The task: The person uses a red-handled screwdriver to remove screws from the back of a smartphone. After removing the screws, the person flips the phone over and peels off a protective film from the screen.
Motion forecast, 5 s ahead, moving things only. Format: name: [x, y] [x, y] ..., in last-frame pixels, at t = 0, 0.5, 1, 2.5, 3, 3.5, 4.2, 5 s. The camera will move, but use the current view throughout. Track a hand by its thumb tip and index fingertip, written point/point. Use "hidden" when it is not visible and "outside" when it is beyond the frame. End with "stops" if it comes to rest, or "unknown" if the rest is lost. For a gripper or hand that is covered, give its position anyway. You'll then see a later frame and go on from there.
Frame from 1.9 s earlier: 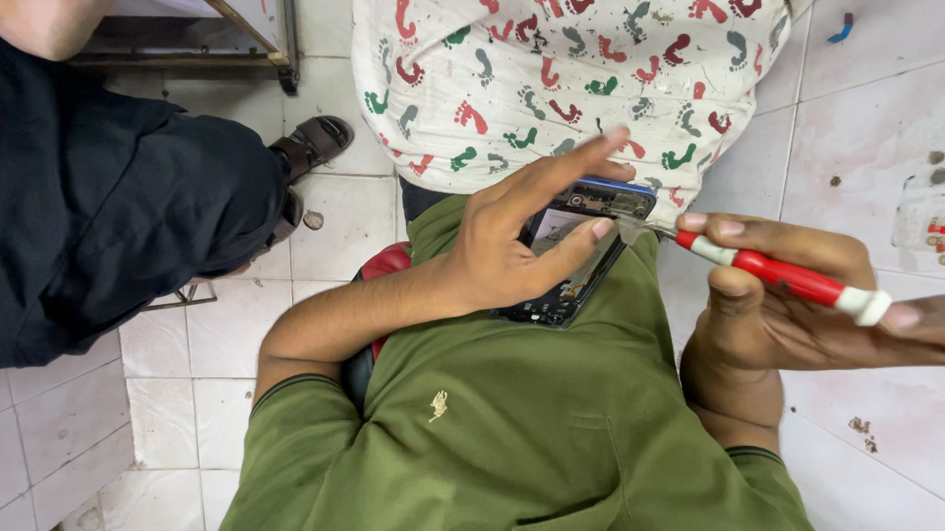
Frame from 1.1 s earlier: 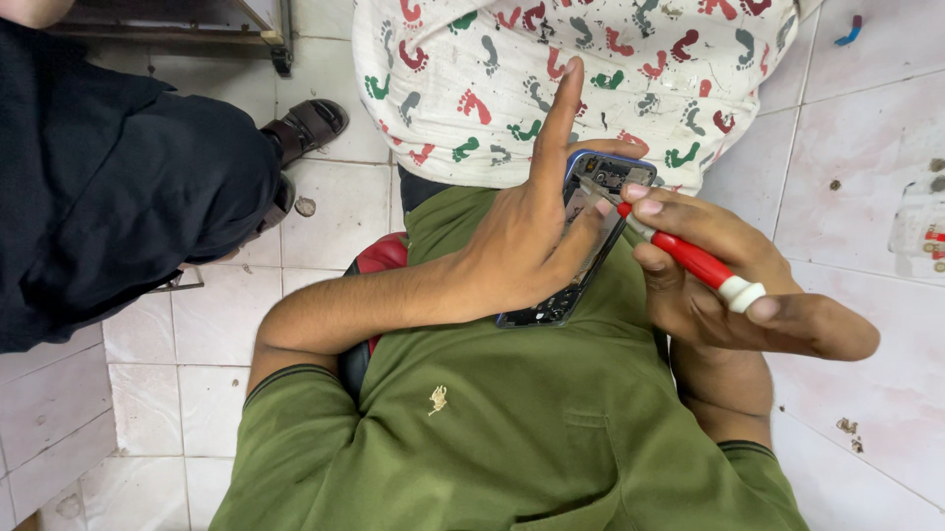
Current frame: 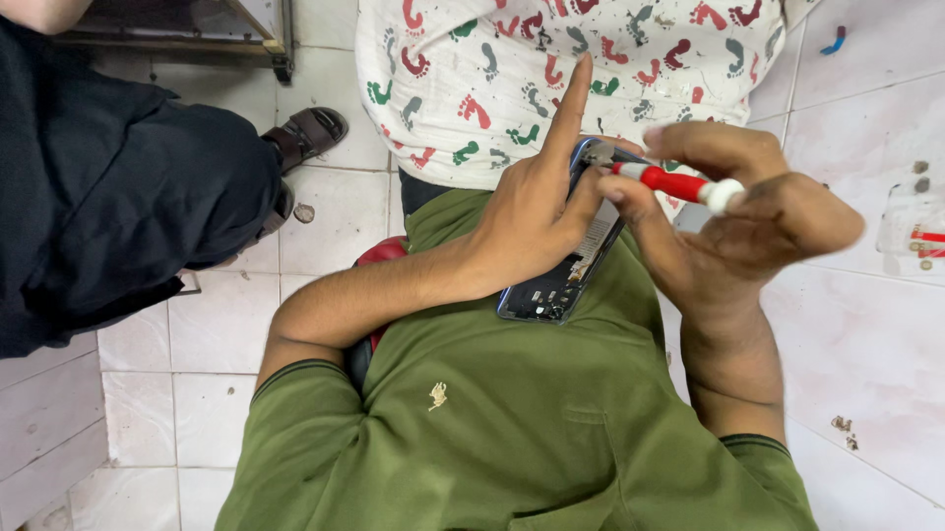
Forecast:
red and white screwdriver: [664, 181] [675, 190] [660, 205] [762, 218] [776, 236] [765, 241] [760, 225] [767, 214]
left hand: [594, 181]/[572, 60] [594, 178]/[576, 41] [594, 195]/[582, 63] [620, 215]/[626, 189] [616, 200]/[614, 188] [618, 206]/[611, 192] [615, 203]/[607, 190] [609, 198]/[625, 114]
right hand: [600, 180]/[745, 191] [618, 180]/[763, 203] [609, 195]/[712, 228] [736, 202]/[854, 221] [763, 211]/[873, 254] [744, 229]/[863, 260] [753, 221]/[887, 216] [732, 209]/[863, 214]

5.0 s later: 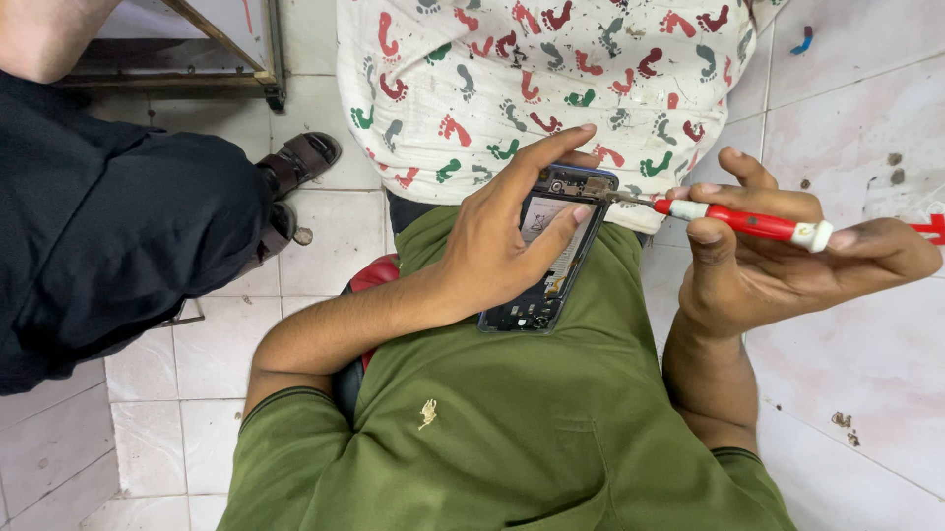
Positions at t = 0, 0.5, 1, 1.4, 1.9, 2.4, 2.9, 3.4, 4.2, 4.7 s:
red and white screwdriver: [729, 218] [686, 223] [675, 229] [672, 223] [656, 225] [635, 225] [652, 216] [661, 223] [732, 204] [722, 207]
left hand: [576, 210]/[583, 129] [566, 208]/[555, 110] [565, 207]/[557, 114] [560, 191]/[559, 113] [554, 190]/[559, 112] [551, 188]/[555, 125] [546, 189]/[552, 125] [552, 191]/[551, 130] [574, 230]/[583, 205] [580, 223]/[580, 202]
right hand: [695, 215]/[822, 214] [666, 214]/[768, 242] [650, 217]/[738, 232] [625, 210]/[748, 240] [609, 210]/[715, 226] [611, 221]/[702, 239] [611, 208]/[721, 217] [603, 203]/[733, 235] [713, 207]/[826, 203] [706, 199]/[807, 199]

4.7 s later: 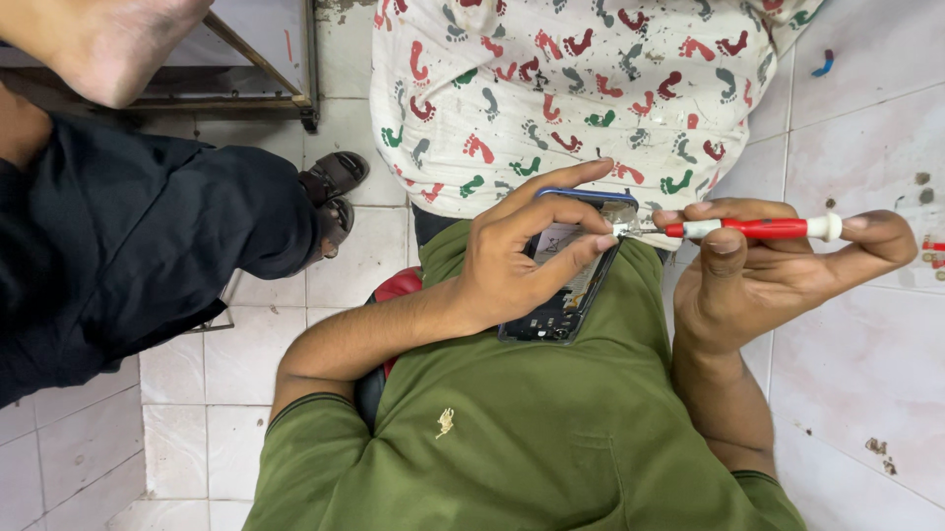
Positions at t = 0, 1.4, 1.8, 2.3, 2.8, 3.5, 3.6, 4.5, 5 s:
blue smartphone with exposed internals: [570, 267] [569, 269] [575, 267] [568, 275] [565, 275] [566, 278] [560, 279] [560, 284] [561, 286]
red and white screwdriver: [738, 229] [748, 260] [718, 247] [687, 239] [685, 238] [682, 246] [664, 245] [663, 244] [705, 223]
left hand: [597, 242]/[597, 222] [598, 243]/[598, 168] [589, 237]/[596, 151] [578, 215]/[578, 131] [571, 212]/[574, 137] [562, 215]/[571, 144] [561, 217]/[569, 143] [560, 220]/[562, 177] [571, 229]/[570, 194]
right hand: [721, 220]/[824, 222] [721, 235]/[847, 272] [690, 236]/[803, 244] [648, 220]/[745, 243] [637, 219]/[757, 240] [631, 229]/[761, 269] [628, 234]/[728, 246] [623, 225]/[730, 247] [675, 225]/[783, 235]

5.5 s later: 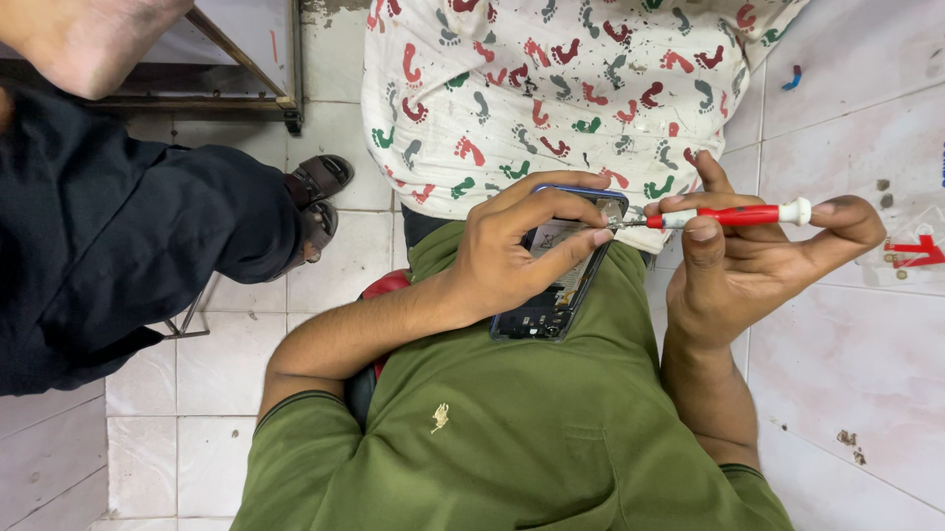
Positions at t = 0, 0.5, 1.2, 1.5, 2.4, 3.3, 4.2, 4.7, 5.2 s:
blue smartphone with exposed internals: [560, 263] [567, 263] [581, 264] [580, 263] [576, 261] [570, 254] [568, 261] stops
red and white screwdriver: [718, 217] [747, 239] [747, 239] [739, 237] [744, 242] [748, 252] [696, 238] [698, 246] [691, 237]
left hand: [597, 237]/[593, 218] [599, 241]/[586, 221] [603, 236]/[590, 219] [602, 235]/[587, 218] [602, 235]/[591, 220] [589, 215]/[597, 141] [580, 205]/[592, 168] [582, 210]/[598, 176] [584, 209]/[600, 174]
right hand: [697, 215]/[794, 205] [731, 239]/[874, 224] [735, 242]/[827, 223] [728, 238]/[811, 240] [723, 242]/[840, 237] [714, 233]/[838, 270] [659, 236]/[741, 251] [658, 230]/[761, 259] [650, 222]/[711, 205]

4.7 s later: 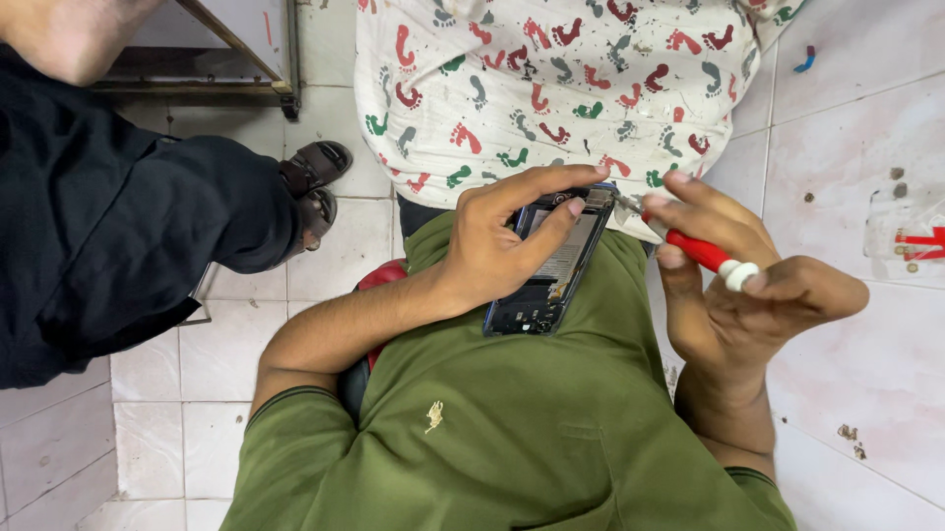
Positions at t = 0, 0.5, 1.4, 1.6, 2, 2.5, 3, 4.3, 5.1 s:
red and white screwdriver: [690, 245] [683, 235] [699, 210] [739, 225] [748, 247] [752, 264] [748, 282] [733, 248] [726, 252]
left hand: [572, 207]/[588, 171] [574, 205]/[590, 169] [567, 199]/[589, 177] [587, 220]/[591, 196] [610, 257]/[606, 230] [600, 237]/[594, 226] [595, 251]/[587, 237] [595, 235]/[587, 224] [576, 222]/[569, 125]
right hand: [648, 228]/[753, 259] [642, 217]/[703, 202] [664, 209]/[762, 223] [716, 217]/[774, 235] [710, 242]/[739, 239] [727, 255]/[869, 248] [712, 281]/[833, 269] [703, 244]/[863, 236] [680, 239]/[782, 267]

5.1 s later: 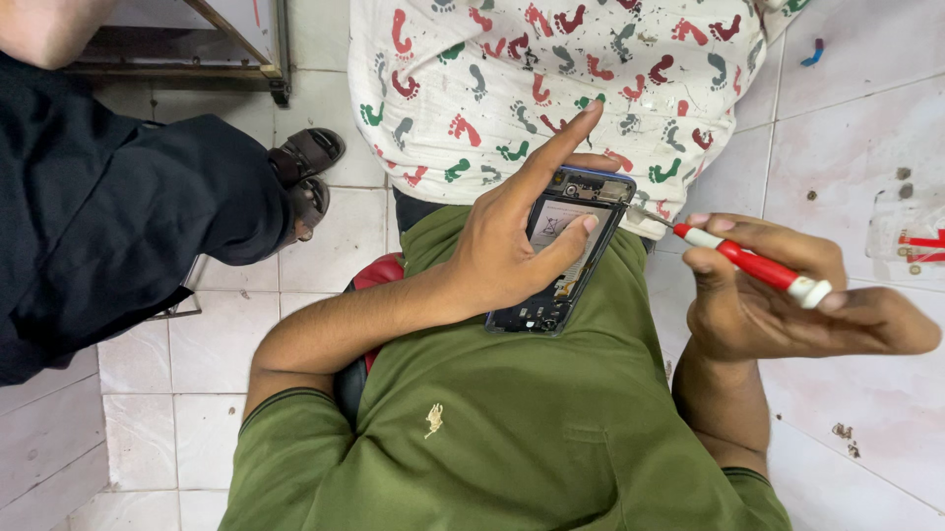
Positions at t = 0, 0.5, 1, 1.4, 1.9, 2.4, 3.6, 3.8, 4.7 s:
blue smartphone with exposed internals: [564, 252] [567, 250] [560, 255] [560, 256] [569, 252] [640, 276] [570, 241] [569, 243] [584, 239]
red and white screwdriver: [740, 257] [701, 257] [687, 263] [708, 249] [702, 253] [831, 227] [787, 341] [730, 195] [731, 228]
left hand: [582, 221]/[578, 119] [573, 198]/[564, 107] [564, 196]/[551, 103] [563, 198]/[565, 114] [574, 191]/[576, 117] [588, 315]/[624, 256] [581, 216]/[597, 195] [576, 223]/[582, 210] [605, 244]/[599, 226]
right hand: [691, 241]/[800, 275] [662, 241]/[748, 251] [647, 230]/[749, 248] [649, 242]/[783, 275] [659, 240]/[776, 259] [808, 226]/[935, 201] [710, 331]/[861, 205] [720, 198]/[825, 168] [698, 202]/[805, 207]

